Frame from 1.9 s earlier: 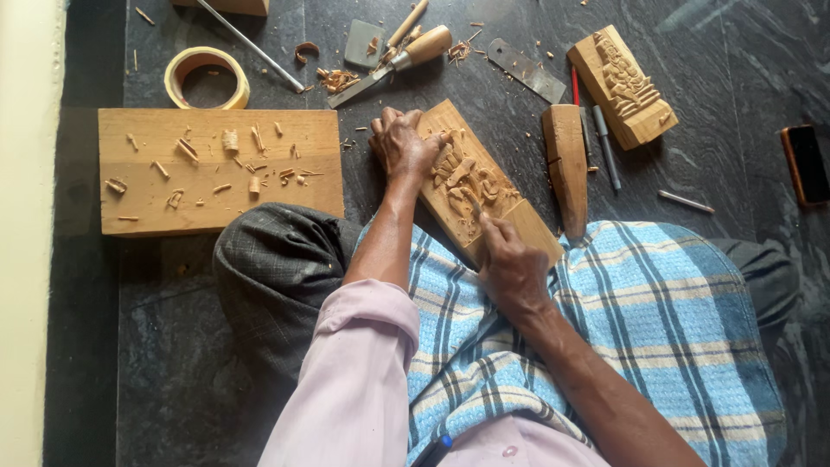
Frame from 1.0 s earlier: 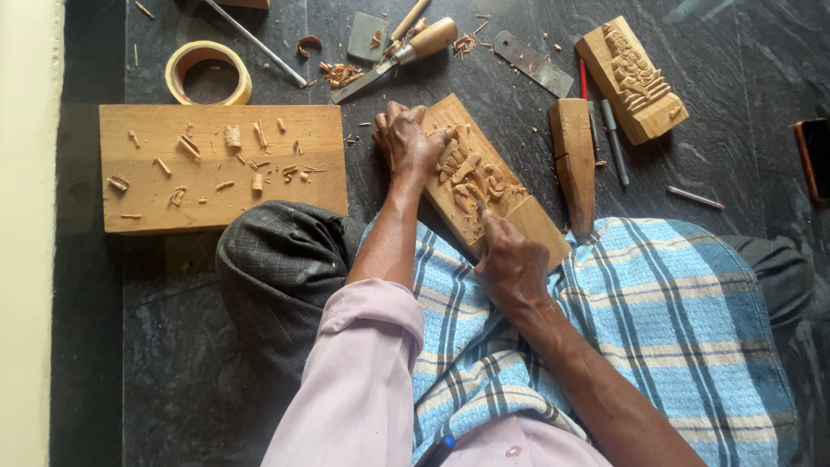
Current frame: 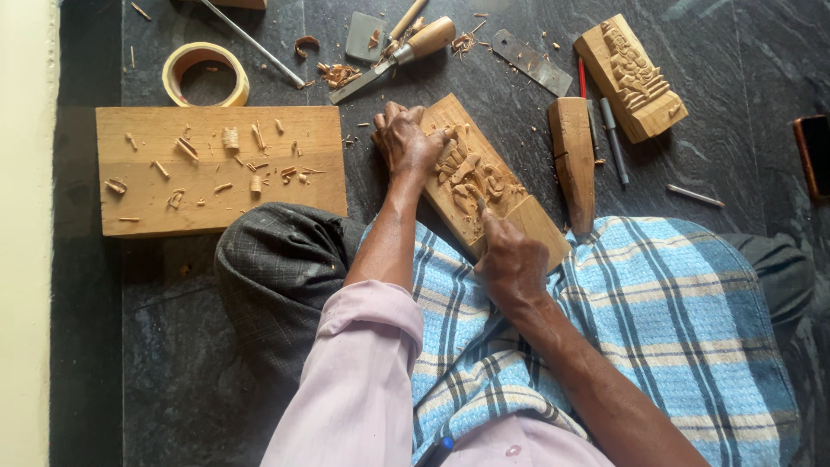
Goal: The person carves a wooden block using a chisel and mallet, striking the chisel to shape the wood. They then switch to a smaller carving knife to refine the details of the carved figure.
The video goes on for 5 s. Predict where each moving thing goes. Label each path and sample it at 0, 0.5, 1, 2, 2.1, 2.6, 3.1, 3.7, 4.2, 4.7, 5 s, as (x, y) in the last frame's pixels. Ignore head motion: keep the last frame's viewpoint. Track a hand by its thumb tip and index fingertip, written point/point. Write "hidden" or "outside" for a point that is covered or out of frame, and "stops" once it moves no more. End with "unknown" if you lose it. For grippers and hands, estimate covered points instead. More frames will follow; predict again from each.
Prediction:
right hand: (486, 224)/(486, 210) (489, 229)/(487, 211) (486, 230)/(487, 211) (488, 230)/(488, 211) (487, 228)/(487, 211) (483, 226)/(483, 211) (484, 223)/(481, 213) (495, 220)/(484, 206) (504, 215)/(485, 204) (508, 217)/(495, 208) (498, 222)/(489, 207)

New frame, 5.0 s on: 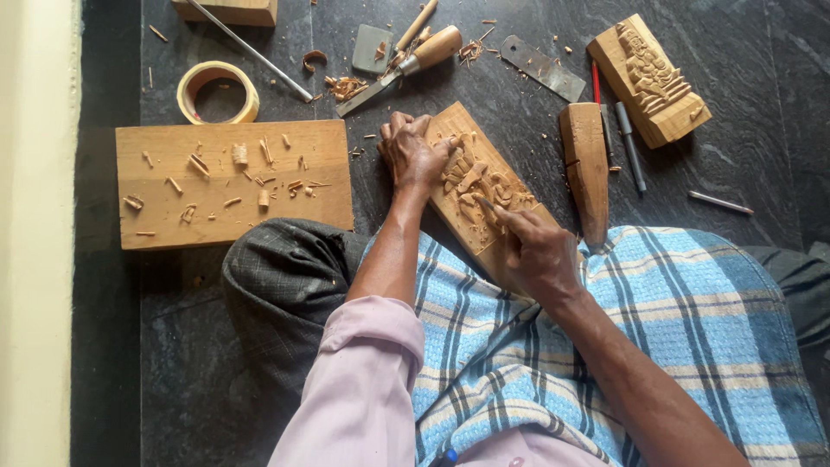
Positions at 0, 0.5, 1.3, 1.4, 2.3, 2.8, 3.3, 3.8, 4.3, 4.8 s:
right hand: (507, 227)/(499, 211) (499, 216)/(499, 215) (513, 216)/(507, 209) (507, 226)/(502, 218) (507, 230)/(500, 222) stops

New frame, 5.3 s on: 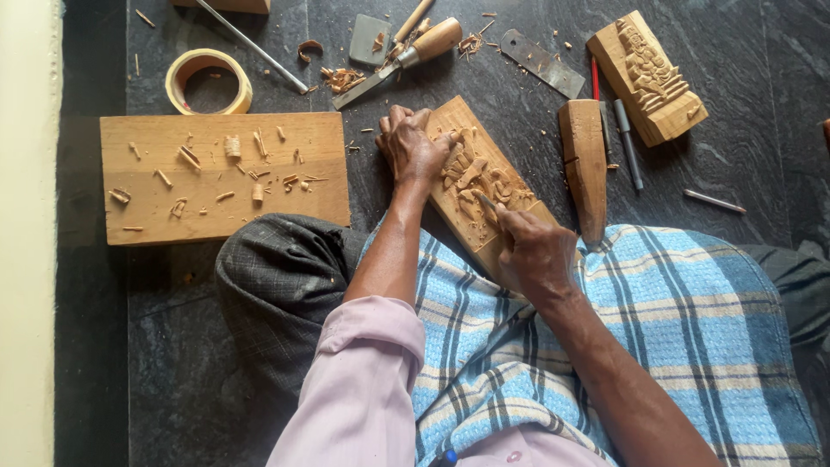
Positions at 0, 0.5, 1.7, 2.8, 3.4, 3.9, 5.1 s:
right hand: (500, 218)/(498, 218) (510, 203)/(502, 202) (523, 222)/(508, 214) (518, 227)/(507, 213) (517, 220)/(503, 217) stops

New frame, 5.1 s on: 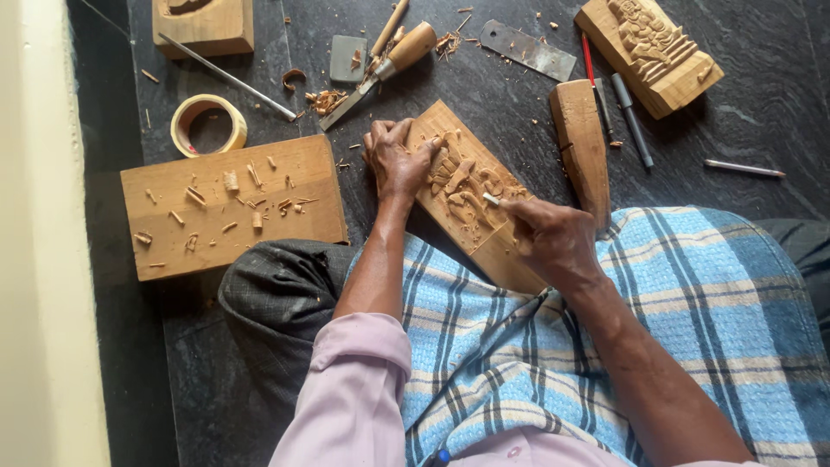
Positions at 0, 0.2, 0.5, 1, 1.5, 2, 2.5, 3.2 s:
small metal carving chisel: (492, 198) (486, 205) (483, 203) (472, 196) (478, 206) (474, 203) (478, 194) (475, 207)
right hand: (518, 213)/(503, 211) (505, 220)/(498, 217) (500, 219)/(493, 216) (487, 207)/(481, 205) (494, 220)/(485, 213) (495, 216)/(483, 211) (496, 206)/(492, 202) (493, 226)/(484, 213)

